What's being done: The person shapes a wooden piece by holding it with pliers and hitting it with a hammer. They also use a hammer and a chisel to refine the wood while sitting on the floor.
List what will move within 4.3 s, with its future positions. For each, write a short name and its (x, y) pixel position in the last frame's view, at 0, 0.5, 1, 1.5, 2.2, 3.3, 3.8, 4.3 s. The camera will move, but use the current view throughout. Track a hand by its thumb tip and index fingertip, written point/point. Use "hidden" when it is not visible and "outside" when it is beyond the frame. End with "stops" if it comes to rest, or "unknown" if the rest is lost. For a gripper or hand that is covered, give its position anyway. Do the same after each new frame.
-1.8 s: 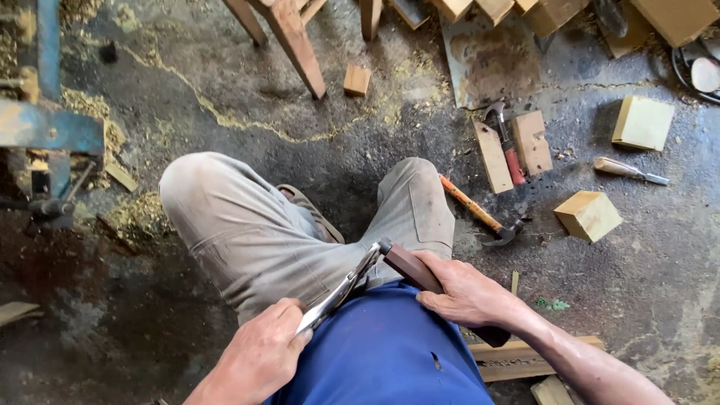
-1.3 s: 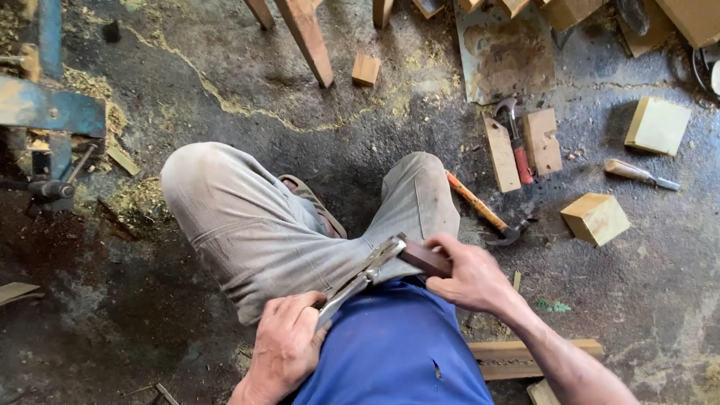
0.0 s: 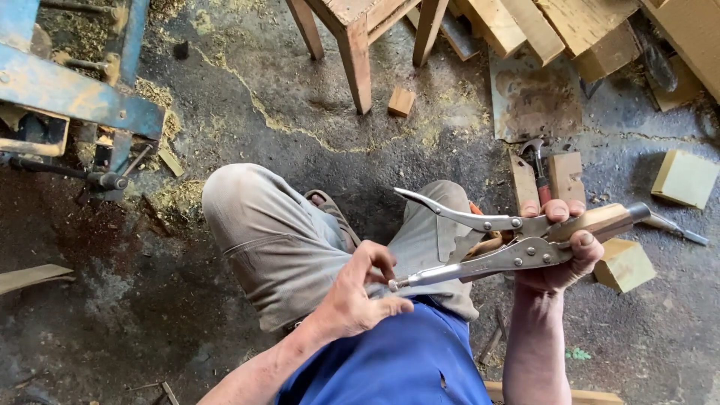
metal locking pliers: (495, 244) (458, 264) (434, 298) (440, 298) (431, 266) (409, 256) (429, 215) (444, 221)
dark wooden handle with metal ferrule: (562, 231) (540, 244) (549, 285) (560, 353) (540, 311) (484, 286) (469, 223) (491, 214)
left hand: (412, 307)/(391, 269) (388, 273)/(382, 209) (399, 331)/(401, 322) (389, 345)/(454, 303) (407, 304)/(406, 295) (400, 269)/(387, 254) (398, 224)/(394, 219) (407, 265)/(410, 243)
right hand: (577, 237)/(576, 214) (538, 257)/(535, 231) (519, 275)/(514, 257) (496, 321)/(508, 300) (488, 291)/(486, 226) (447, 295)/(453, 282) (447, 218)/(459, 224) (464, 221)/(473, 207)

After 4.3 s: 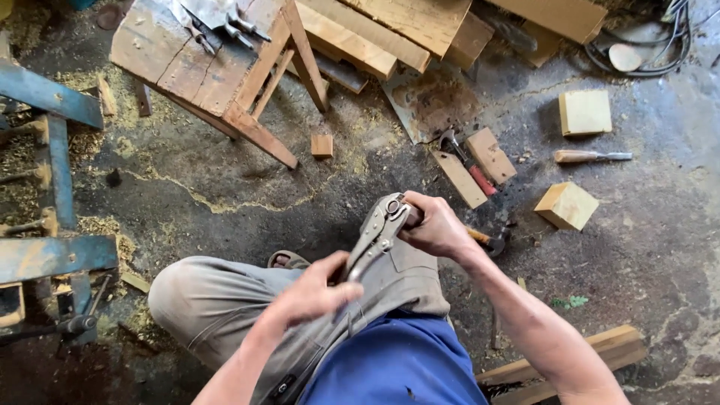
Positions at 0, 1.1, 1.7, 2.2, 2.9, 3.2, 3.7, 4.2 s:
metal locking pliers: (375, 239) (337, 281) (407, 232) (394, 238) (384, 299) (394, 286) (392, 292) (357, 196)
dark wooden handle with metal ferrule: (413, 216) (384, 251) (455, 226) (449, 233) (475, 278) (485, 286) (432, 266) (438, 148)
left hand: (356, 292)/(356, 270) (315, 319)/(300, 327) (358, 289)/(381, 305) (324, 309)/(325, 256) (385, 335)/(406, 275) (390, 316)/(407, 272) (381, 342)/(387, 307) (367, 232)/(363, 215)
right hand: (394, 231)/(396, 216) (364, 251)/(340, 222) (453, 195)/(456, 190) (443, 203)/(444, 200) (410, 271)/(416, 237) (414, 273)/(411, 234) (407, 283)/(397, 241) (341, 288)/(335, 233)

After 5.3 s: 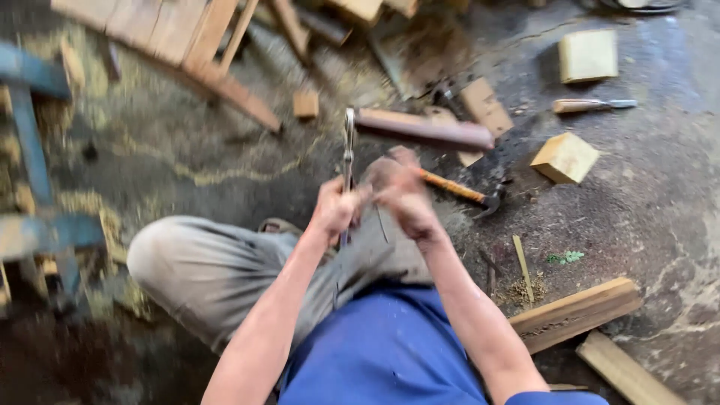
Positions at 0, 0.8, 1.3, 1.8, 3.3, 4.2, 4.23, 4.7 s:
metal locking pliers: (349, 169) (567, 162) (530, 142) (448, 119) (431, 107) (426, 122) (423, 121) (423, 128)
dark wooden handle with metal ferrule: (423, 129) (633, 176) (591, 152) (497, 118) (465, 133) (458, 118) (458, 114) (445, 126)
claw hammer with orange handle: (456, 188) (460, 184) (424, 131) (433, 125) (425, 107) (403, 121) (400, 113) (412, 98)
left hand: (370, 188)/(360, 200) (438, 195)/(450, 177) (402, 139)/(392, 131) (417, 146)/(421, 132) (410, 135)/(415, 118) (387, 145)/(388, 131) (387, 143)/(387, 128) (395, 133)/(396, 111)
right hand: (374, 186)/(380, 159) (604, 152)/(625, 161) (573, 140)/(587, 143) (484, 112)/(499, 112) (448, 138)/(457, 126) (454, 134)/(456, 115) (453, 135)/(455, 117) (440, 145)/(440, 129)

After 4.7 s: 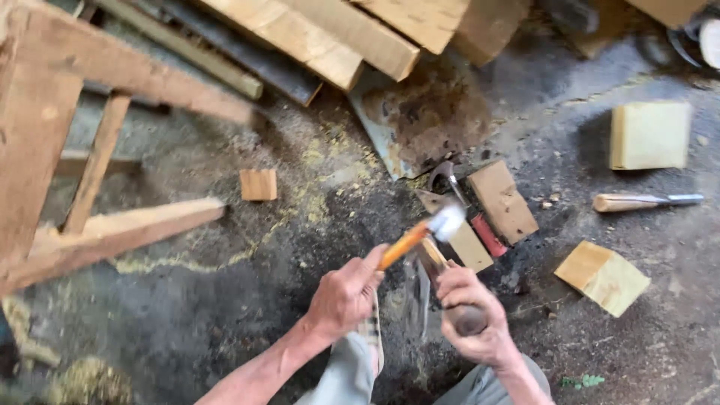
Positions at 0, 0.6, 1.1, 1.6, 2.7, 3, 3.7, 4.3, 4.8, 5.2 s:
metal locking pliers: (419, 287) (430, 278) (428, 280) (431, 311) (413, 275) (388, 256) (377, 237) (332, 248) (300, 268) (334, 275)
dark wooden handle with metal ferrule: (452, 290) (468, 287) (492, 268) (528, 281) (471, 290) (431, 267) (404, 246) (365, 255) (405, 262) (432, 293)
claw hammer with orange handle: (405, 243) (385, 262) (364, 252) (327, 233) (321, 234) stops
left hand: (379, 275)/(382, 245) (368, 285)/(371, 261) (348, 281)/(345, 256) (316, 259)/(306, 238) (384, 316)/(409, 270) (360, 287)/(379, 249) (347, 270)/(355, 247) (320, 267)/(316, 250) (297, 297)/(289, 275) (323, 305)/(323, 279)
right hand: (443, 317)/(444, 303) (457, 313)/(463, 304) (490, 297)/(520, 281) (578, 335)/(617, 307) (465, 336)/(443, 297) (412, 295)/(418, 288) (386, 258)/(392, 257) (362, 267)/(371, 257) (389, 282)/(391, 275) (403, 293)/(412, 293)

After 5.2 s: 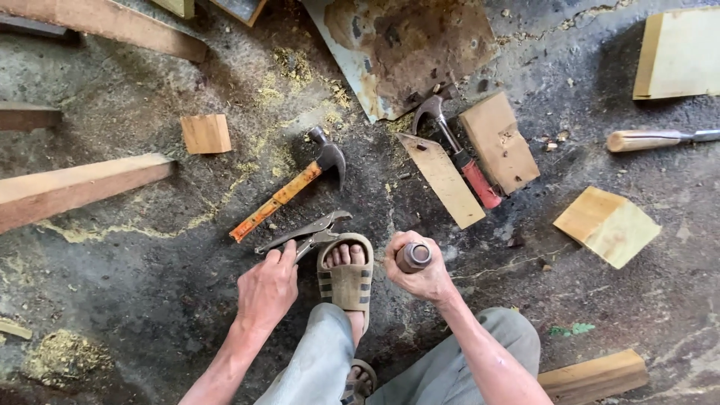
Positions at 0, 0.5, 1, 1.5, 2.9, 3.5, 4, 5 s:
metal locking pliers: (306, 237) (319, 221) (322, 220) (321, 216) (325, 223) (352, 234) (428, 266) (469, 237)
dark wooden handle with metal ferrule: (413, 256) (393, 243) (369, 233) (370, 225) (371, 233) (400, 208) (412, 181) (430, 161)
claw hammer with orange handle: (288, 192) (288, 192) (288, 192) (288, 192) (288, 192) (288, 192) (295, 186) (321, 223)
left hand: (295, 270)/(294, 243) (298, 248)/(304, 232) (296, 245)/(302, 231) (306, 231)/(303, 212) (311, 237)/(304, 219) (335, 270)/(327, 237) (299, 218)/(275, 184) (309, 263)/(325, 228)
right hand: (379, 258)/(390, 258) (378, 263)/(395, 252) (363, 260)/(374, 244) (362, 246)/(374, 233) (367, 254)/(377, 241) (380, 264)/(413, 210) (396, 294)/(398, 282) (437, 261)/(454, 245)

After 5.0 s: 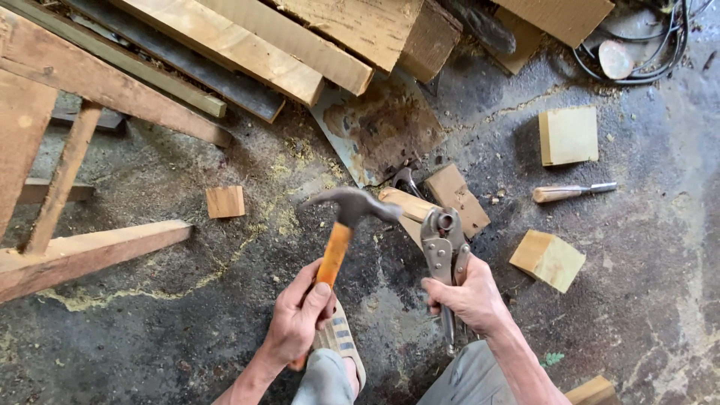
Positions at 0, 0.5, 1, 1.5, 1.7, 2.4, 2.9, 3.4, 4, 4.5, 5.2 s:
metal locking pliers: (444, 261) (452, 248) (441, 254) (419, 240) (423, 229) (422, 229) (452, 227) (446, 235) (431, 237) (436, 240) (435, 242)
dark wooden handle with metal ferrule: (409, 207) (407, 193) (400, 203) (409, 171) (454, 195) (402, 179) (417, 254) (412, 263) (385, 278) (396, 238) (387, 290)
claw hammer with orange handle: (333, 256) (320, 243) (324, 242) (253, 231) (286, 254) (351, 245) (341, 245) (301, 280) (334, 254) (335, 229) (355, 243)
left hand: (325, 289)/(335, 262) (312, 273)/(320, 236) (321, 273)/(310, 230) (267, 267)/(246, 234) (298, 282)/(285, 252) (338, 269)/(340, 247) (328, 270)/(328, 247) (317, 276)/(319, 260) (330, 267)/(338, 248) (320, 257)/(320, 230) (343, 264)/(344, 237)
right hand: (423, 281)/(435, 269) (435, 279)/(444, 253) (430, 277)/(436, 246) (415, 279)/(401, 255) (417, 263)/(410, 241) (403, 253)/(414, 256) (433, 258)/(434, 248) (429, 262)/(429, 254) (422, 269)/(433, 270) (427, 267)/(424, 264) (426, 267)/(428, 263)

